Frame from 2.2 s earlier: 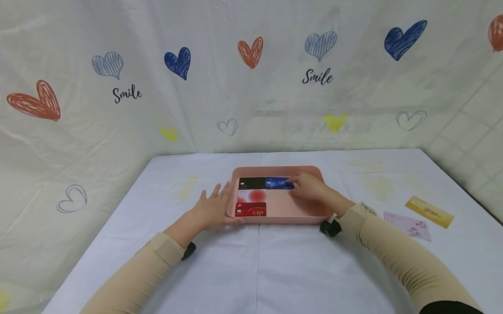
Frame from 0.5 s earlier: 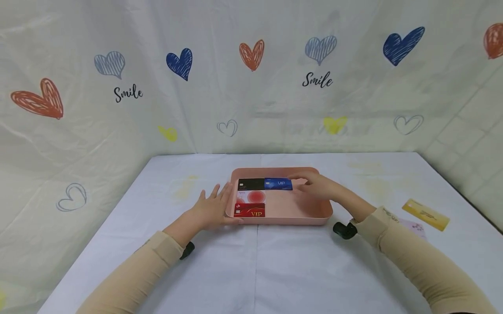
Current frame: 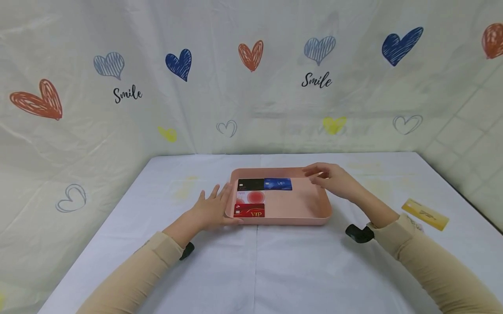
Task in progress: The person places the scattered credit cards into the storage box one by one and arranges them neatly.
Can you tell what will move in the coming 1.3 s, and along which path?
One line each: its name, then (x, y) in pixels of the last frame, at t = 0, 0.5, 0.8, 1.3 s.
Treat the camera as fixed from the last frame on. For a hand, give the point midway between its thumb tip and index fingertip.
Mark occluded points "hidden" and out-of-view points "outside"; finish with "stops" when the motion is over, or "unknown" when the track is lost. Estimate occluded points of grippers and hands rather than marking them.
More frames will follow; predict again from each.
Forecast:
right hand: (313, 176) (336, 176) (356, 177) (386, 179)

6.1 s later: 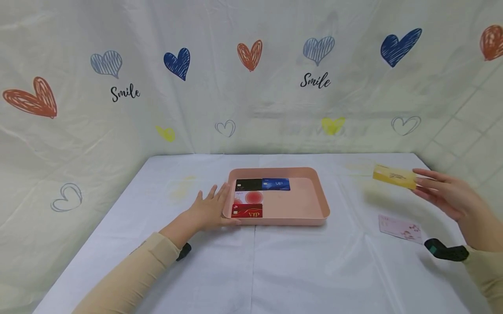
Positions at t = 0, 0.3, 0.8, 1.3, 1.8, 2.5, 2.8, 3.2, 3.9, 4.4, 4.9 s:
gold card: (395, 177) (379, 170) (353, 168) (328, 170) (312, 176) (289, 183) (282, 182) (279, 187) (278, 193) stops
right hand: (421, 175) (405, 168) (377, 163) (348, 166) (332, 172) (309, 178) (301, 178) (296, 182) (296, 187) (295, 190) (294, 195)

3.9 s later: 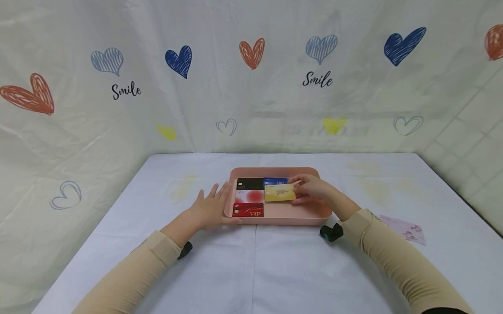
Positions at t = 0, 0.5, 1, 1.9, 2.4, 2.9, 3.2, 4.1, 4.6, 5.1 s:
right hand: (297, 187) (296, 190) (296, 195) (296, 197) (295, 198) (295, 199) (295, 198) (306, 189) (331, 197) (362, 201)

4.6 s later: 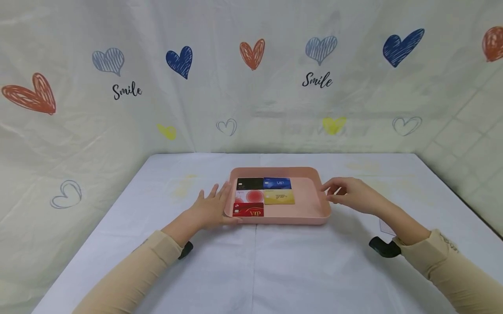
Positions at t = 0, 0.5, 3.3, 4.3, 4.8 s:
right hand: (330, 196) (362, 201) unknown

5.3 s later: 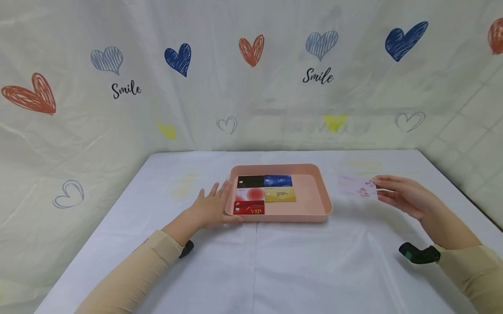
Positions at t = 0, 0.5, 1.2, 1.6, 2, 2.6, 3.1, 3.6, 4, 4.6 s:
pale pink floral card: (358, 187) (334, 185) (309, 187) (298, 186) (288, 188) (281, 197) (280, 200) (281, 204) stops
right hand: (382, 180) (359, 178) (331, 179) (321, 180) (310, 181) (301, 188) (300, 190) (300, 194) (298, 197) (299, 206)

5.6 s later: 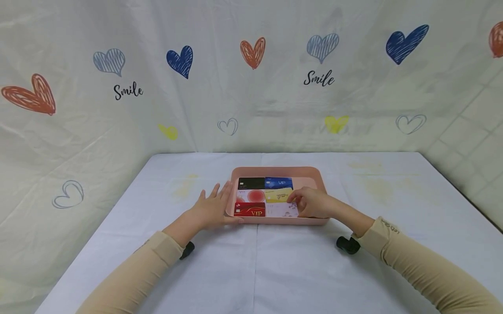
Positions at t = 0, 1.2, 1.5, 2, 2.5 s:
right hand: (299, 211) (298, 200) (298, 203) (295, 205) (294, 206)

